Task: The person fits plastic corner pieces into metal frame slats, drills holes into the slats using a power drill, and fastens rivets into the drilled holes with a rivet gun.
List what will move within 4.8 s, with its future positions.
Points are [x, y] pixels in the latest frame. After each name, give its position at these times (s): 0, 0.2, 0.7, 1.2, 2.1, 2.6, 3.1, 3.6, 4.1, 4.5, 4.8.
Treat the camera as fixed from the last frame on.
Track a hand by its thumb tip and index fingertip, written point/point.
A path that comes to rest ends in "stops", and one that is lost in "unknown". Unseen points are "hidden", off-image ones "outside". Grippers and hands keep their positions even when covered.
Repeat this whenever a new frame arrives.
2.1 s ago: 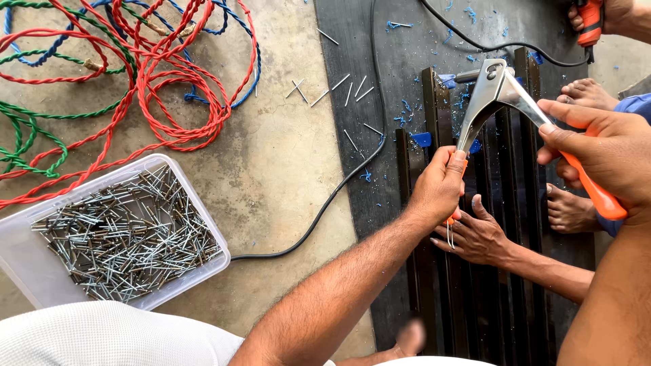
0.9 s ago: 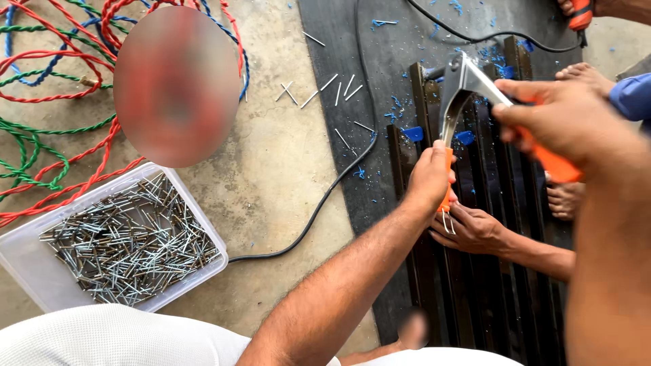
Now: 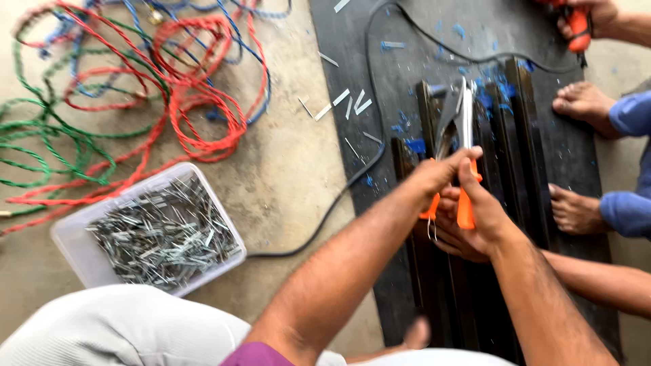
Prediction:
rivet gun with orange handles: [458, 142] [462, 131] [462, 128] [440, 129] [457, 138] [451, 134] [455, 130] [463, 132] [472, 118] [412, 182] [380, 195]
left hand: [476, 148]/[472, 175] [479, 141]/[463, 171] [482, 146]/[454, 163] [460, 144]/[434, 153] [480, 142]/[459, 157] [478, 147]/[454, 162] [468, 153]/[448, 157] [411, 204]/[404, 202] [399, 208]/[395, 205] [383, 189]/[407, 201] [355, 217]/[355, 225]
right hand: [471, 165]/[432, 191] [468, 178]/[430, 191] [441, 187]/[430, 189] [416, 169]/[407, 180] [469, 158]/[449, 166] [448, 193]/[422, 187] [428, 178]/[422, 186] [442, 185]/[441, 181] [445, 180]/[445, 176] [404, 260]/[398, 257] [408, 300]/[400, 271]

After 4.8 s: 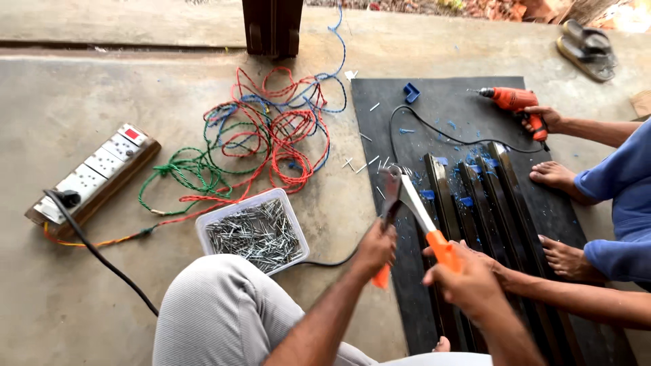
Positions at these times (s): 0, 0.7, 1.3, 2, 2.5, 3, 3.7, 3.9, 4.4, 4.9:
rivet gun with orange handles: [409, 211] [396, 242] [401, 242] [403, 215] stops
left hand: [393, 227]/[393, 234] [389, 238]/[392, 243] [295, 160]/[284, 161] [263, 148]/[259, 157] [244, 145]/[244, 153] [296, 194]/[317, 191] [383, 231]/[384, 251] [410, 243]/[401, 261] stops
right hand: [435, 269]/[428, 256] [412, 286]/[422, 262] [370, 294]/[389, 254] [270, 236]/[269, 236] [272, 233]/[263, 229] [339, 210]/[332, 207] [495, 191]/[490, 193] [500, 174]/[498, 175] [476, 186]/[478, 186] [475, 184]/[475, 183]

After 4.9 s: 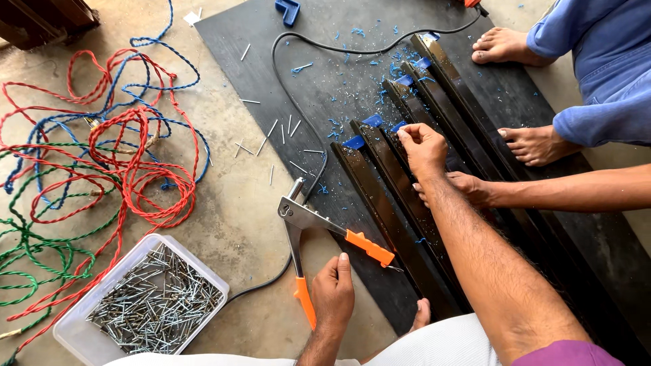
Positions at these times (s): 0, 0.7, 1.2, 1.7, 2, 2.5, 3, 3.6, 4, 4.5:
small bunch of silver rivets: hidden hidden [339, 258] hidden hidden hidden hidden [317, 264] [316, 265] [320, 244]
left hand: [344, 255]/[342, 280] [332, 249]/[341, 261] [340, 254]/[346, 250] [334, 253]/[338, 240] [331, 252]/[340, 249] [337, 254]/[342, 253] [342, 257]/[346, 255] [306, 253]/[307, 249] [306, 254]/[307, 249] [316, 240]/[319, 237]
right hand: [401, 132]/[402, 130] [385, 169]/[387, 156] [343, 258]/[344, 250] [391, 222]/[380, 219] [421, 139]/[421, 135] [409, 143]/[412, 141] [403, 148]/[407, 143] [324, 274]/[321, 263] [336, 262]/[332, 250] [410, 88]/[411, 89]

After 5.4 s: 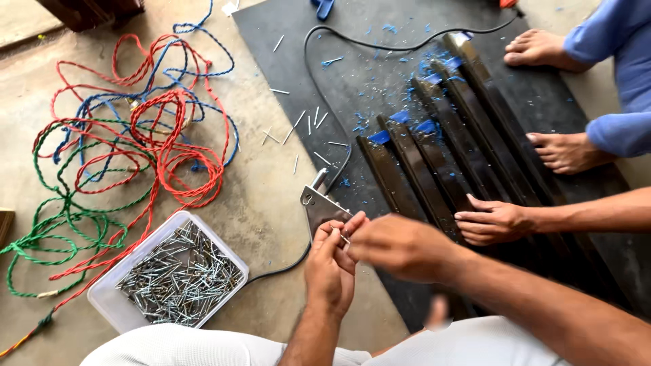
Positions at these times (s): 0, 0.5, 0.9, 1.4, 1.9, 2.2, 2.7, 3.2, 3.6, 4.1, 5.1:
small bunch of silver rivets: [344, 238] [348, 235] [352, 233] [352, 234] [355, 239] [343, 220] hidden hidden hidden hidden hidden
left hand: [334, 231]/[339, 226] [345, 231]/[353, 227] [347, 225]/[354, 225] [348, 226]/[354, 225] [344, 224]/[357, 229] [337, 218]/[348, 212] [354, 225]/[364, 222] [354, 243]/[362, 241] [353, 241]/[361, 240] [337, 246]/[340, 246] outside
right hand: [371, 249]/[360, 241] [370, 241]/[367, 240] [432, 63]/[435, 63] [429, 69]/[431, 69] [415, 79]/[427, 65] [357, 202]/[354, 192] [452, 88]/[454, 87] [452, 55]/[453, 57] [449, 57]/[449, 58] [446, 187]/[438, 203] [125, 348]/[135, 332]

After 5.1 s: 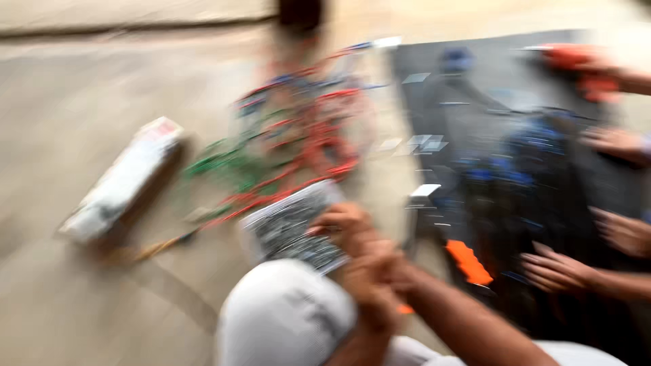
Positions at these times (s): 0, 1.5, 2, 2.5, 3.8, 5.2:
rivet gun with orange handles: [429, 229] [429, 229] [429, 229] [429, 229] [574, 229] [580, 209]
left hand: [368, 252]/[380, 261] [389, 283]/[387, 289] unknown
right hand: [311, 234]/[314, 228] [572, 130]/[574, 133] [570, 133]/[569, 132] [556, 142]/[561, 138] [567, 263]/[545, 249] [637, 218]/[627, 205]

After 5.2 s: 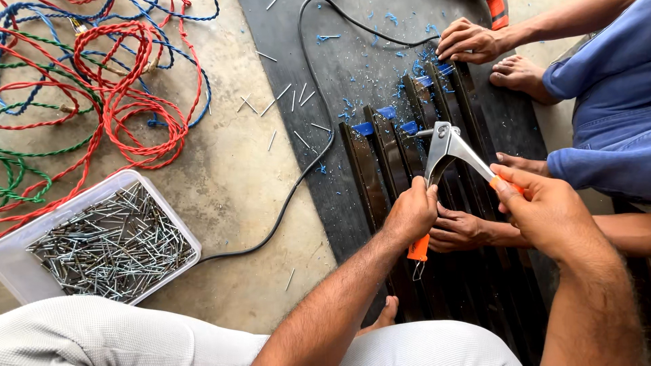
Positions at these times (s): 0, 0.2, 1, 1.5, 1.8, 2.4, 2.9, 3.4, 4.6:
rivet gun with orange handles: [450, 175] [447, 174] [435, 168] [431, 171] [433, 175] [430, 167] [437, 165] [446, 161] [438, 170]
left hand: [434, 186]/[424, 194] [431, 187]/[421, 196] [445, 161]/[433, 189] [453, 173]/[430, 193] [448, 166]/[430, 187] [443, 164]/[442, 176] [449, 163]/[444, 172] [444, 145]/[457, 166] [454, 176]/[447, 187]
right hand: [499, 190]/[493, 170] [490, 184]/[486, 168] [428, 218]/[417, 216] [439, 199]/[430, 212] [440, 188]/[411, 211] [432, 189]/[404, 193] [436, 185]/[413, 209] [447, 175]/[427, 208] [450, 188]/[427, 201]

